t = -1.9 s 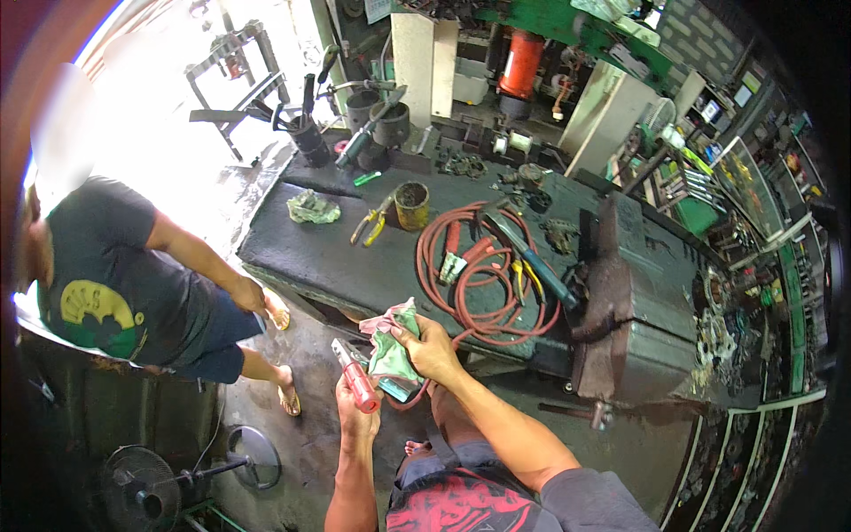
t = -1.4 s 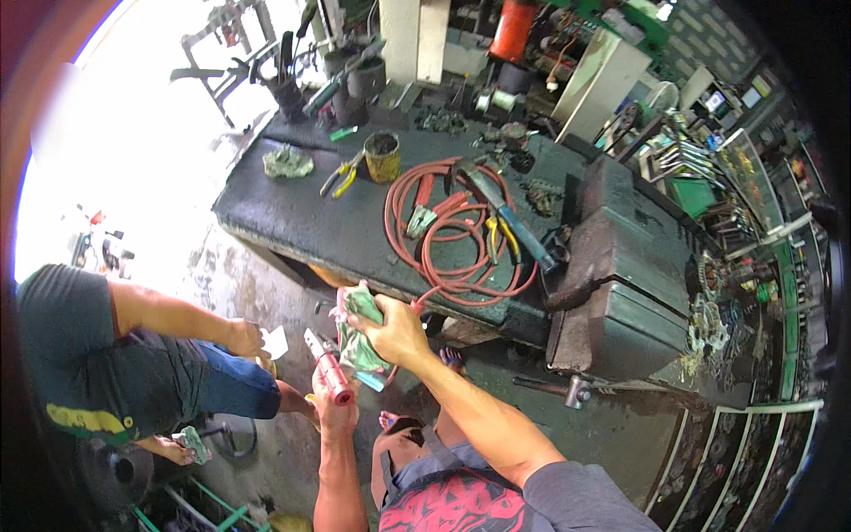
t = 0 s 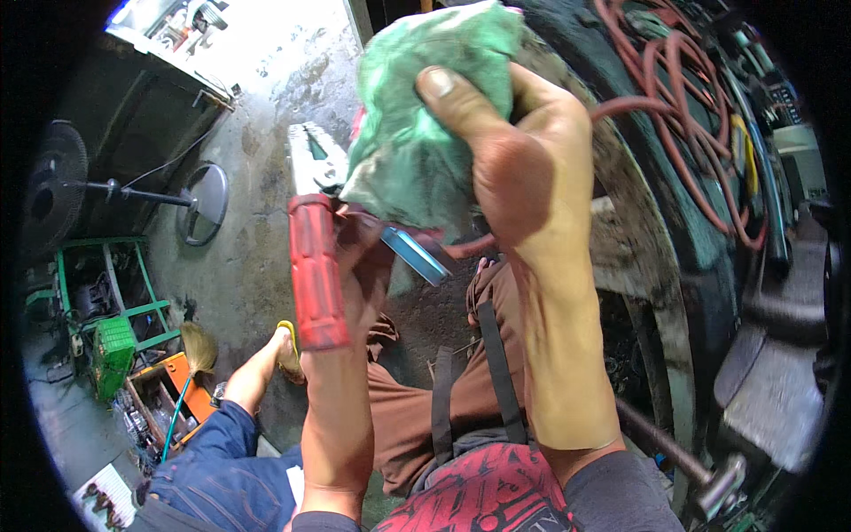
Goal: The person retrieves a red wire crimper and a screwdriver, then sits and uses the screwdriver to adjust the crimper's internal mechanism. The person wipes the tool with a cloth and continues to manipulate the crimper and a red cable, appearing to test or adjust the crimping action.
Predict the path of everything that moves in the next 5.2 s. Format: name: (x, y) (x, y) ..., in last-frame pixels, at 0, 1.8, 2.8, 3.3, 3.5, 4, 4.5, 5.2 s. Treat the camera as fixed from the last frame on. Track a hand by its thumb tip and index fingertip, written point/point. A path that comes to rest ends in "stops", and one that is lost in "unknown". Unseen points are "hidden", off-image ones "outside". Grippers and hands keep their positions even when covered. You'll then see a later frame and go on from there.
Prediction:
metal clamp with red handle: (316, 233) (417, 295) (416, 279) (428, 265) (437, 268) (480, 317) (456, 286) (465, 283)
green and pink rag: (425, 120) (590, 250) (627, 199) (594, 155) (636, 205) (587, 183) (619, 218) (608, 300)
left hand: (344, 231)/(343, 186) (455, 279)/(430, 257) (443, 274)/(428, 232) (444, 258)/(423, 219) (457, 256)/(420, 215) (523, 300)/(482, 264) (492, 275)/(455, 247) (503, 289)/(479, 246)
right hand: (424, 84)/(414, 81) (565, 193)/(578, 172) (680, 164)/(630, 102) (655, 100)/(620, 65) (732, 182)/(642, 86) (582, 183)/(598, 167) (723, 182)/(664, 119) (682, 144)/(639, 208)

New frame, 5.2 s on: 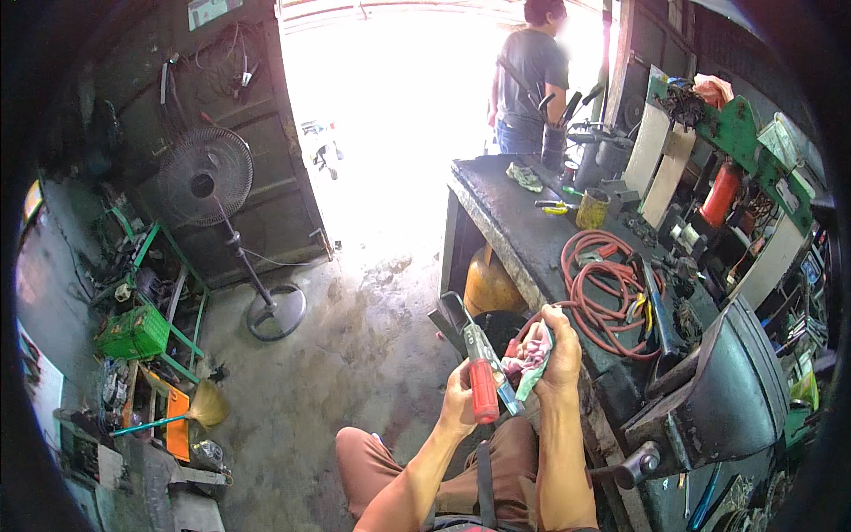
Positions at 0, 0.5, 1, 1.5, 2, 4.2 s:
metal clamp with red handle: (480, 376) (489, 379) (467, 375) (453, 365) (424, 367) (436, 409)
green and pink rag: (531, 355) (527, 361) (590, 290) (624, 306) stops
long red jumper cable: (605, 290) (605, 290) (605, 290) (581, 299) (578, 303) (575, 307)
left hand: (496, 379)/(489, 362) (504, 379)/(500, 365) (484, 375)/(475, 363) (475, 359)/(464, 351) (435, 352)/(425, 343) (410, 373)/(437, 385)
right hand: (551, 304)/(541, 327) (541, 313)/(535, 331) (615, 255)/(605, 263) (503, 339)/(497, 333) (497, 386)/(500, 376) (493, 401)/(495, 394)

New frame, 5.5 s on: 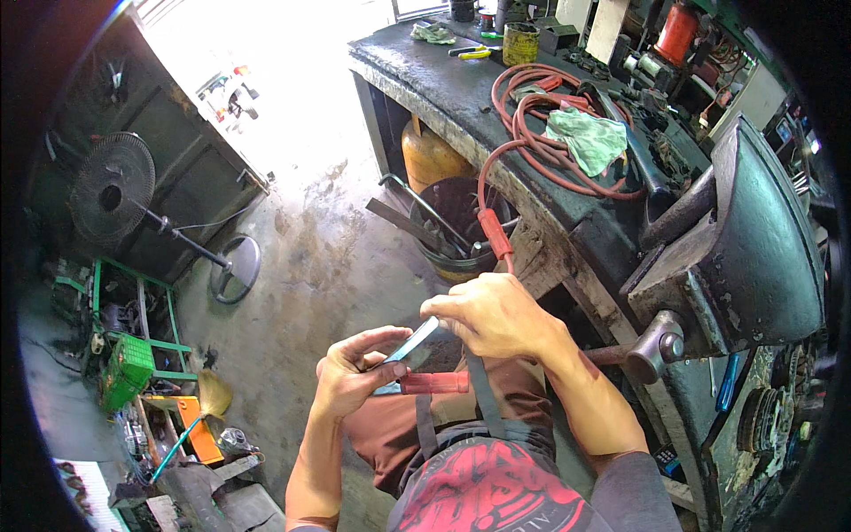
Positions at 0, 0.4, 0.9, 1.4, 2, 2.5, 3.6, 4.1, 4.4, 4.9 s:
metal clamp with red handle: (410, 366) (429, 374) (454, 396) (470, 398) (473, 409) (477, 407) (461, 416) (471, 421) (479, 424) (493, 426)
left hand: (404, 370)/(402, 329) (418, 373)/(419, 344) (442, 400)/(439, 372) (454, 403)/(455, 361) (478, 370)/(481, 366) (480, 371)/(478, 359) (460, 385)/(461, 377) (467, 388)/(469, 378) (472, 389)/(473, 380) (484, 392)/(484, 383)
right hand: (447, 326)/(435, 312) (459, 330)/(451, 321) (476, 356)/(483, 348) (477, 359)/(489, 346) (484, 363)/(492, 353) (526, 426)/(519, 401) (685, 363)/(692, 353) (679, 366)/(691, 340) (680, 369)/(692, 325) (636, 418)/(645, 414)

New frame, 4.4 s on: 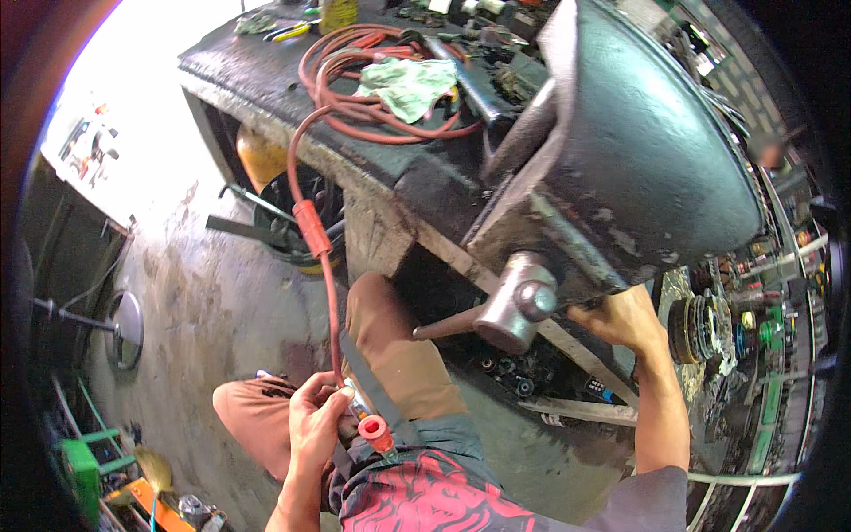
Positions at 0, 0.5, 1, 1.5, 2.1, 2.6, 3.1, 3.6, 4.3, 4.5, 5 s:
metal clamp with red handle: (370, 424) (384, 424) (410, 428) (410, 428) (414, 426) (412, 419) (394, 424) (393, 434) (390, 446) (384, 445) (366, 438)
long red jumper cable: (319, 113) (320, 113) (303, 128) (298, 132) (296, 137) (298, 133) (303, 127) (304, 127) (316, 119) (316, 114) (321, 113)
left hand: (348, 391)/(347, 380) (359, 391)/(358, 380) (373, 391)/(371, 384) (375, 390)/(373, 380) (377, 386)/(375, 380) (373, 394)/(365, 365) (362, 397)/(355, 370) (362, 399)/(355, 373) (364, 409)/(363, 387) (360, 407)/(356, 382) (350, 395)/(350, 375)
right hand: (577, 305)/(577, 255) (539, 374)/(547, 368) (402, 419)/(395, 404) (403, 417)/(391, 405) (402, 417)/(392, 401) (412, 423)/(395, 404) (441, 410)/(428, 399) (442, 435)/(429, 422) (645, 300)/(645, 306) (640, 297)/(649, 286) (612, 284)/(617, 288)

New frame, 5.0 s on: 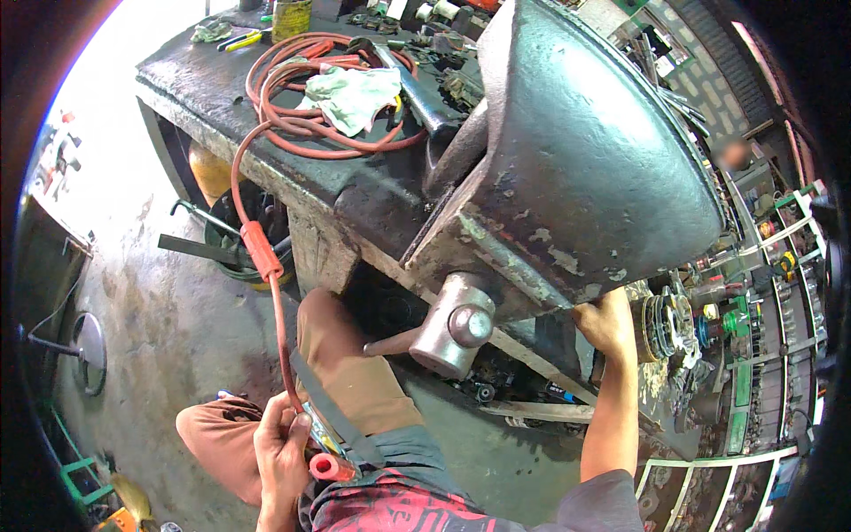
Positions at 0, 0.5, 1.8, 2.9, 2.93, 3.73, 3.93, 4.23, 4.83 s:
metal clamp with red handle: (324, 459) (332, 451) (359, 457) (362, 458) (362, 458) (334, 457) (339, 458) (348, 457) (362, 457)
long red jumper cable: (263, 128) (265, 126) (245, 143) (245, 147) (245, 147) (265, 126) (264, 126) (258, 130) (242, 144)
left hand: (305, 417)/(303, 396) (306, 422)/(301, 397) (319, 419)/(313, 397) (322, 420)/(313, 398) (321, 420)/(311, 398) (310, 420)/(308, 398) (310, 425)/(307, 404) (315, 425)/(311, 400) (325, 418)/(317, 396)
right hand: (565, 290)/(570, 294) (551, 307)/(554, 273) (351, 444)/(340, 431) (360, 446)/(342, 433) (361, 445)/(342, 433) (580, 324)/(583, 318) (556, 317)/(570, 310) (560, 315)/(574, 278) (365, 443)/(351, 429)

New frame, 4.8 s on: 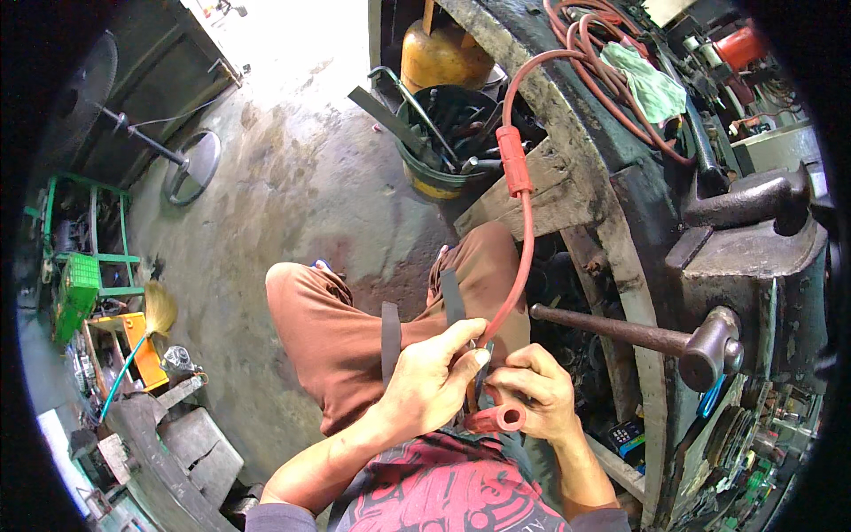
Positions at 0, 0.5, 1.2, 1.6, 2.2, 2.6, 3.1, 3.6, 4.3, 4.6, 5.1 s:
metal clamp with red handle: (489, 410) (496, 412) (496, 408) (496, 408) (494, 411) (498, 410) (496, 405) (487, 386) (471, 385) (474, 387) (485, 389)
left hand: (481, 355)/(485, 328) (485, 353)/(485, 326) (485, 349)/(484, 323) (483, 349)/(484, 323) (486, 352)/(487, 327) (487, 352)/(488, 328) (484, 350)/(483, 326) (470, 339)/(470, 318) (465, 342)/(469, 325) (460, 342)/(462, 325) (473, 338)/(472, 318)
right hand: (494, 397)/(494, 378) (488, 391)/(484, 368) (480, 403)/(486, 370) (481, 401)/(486, 374) (483, 400)/(487, 376) (486, 400)/(488, 374) (494, 384)/(500, 368) (501, 392)/(497, 373) (654, 430)/(657, 417) (537, 405)/(537, 394) (494, 398)/(486, 378)

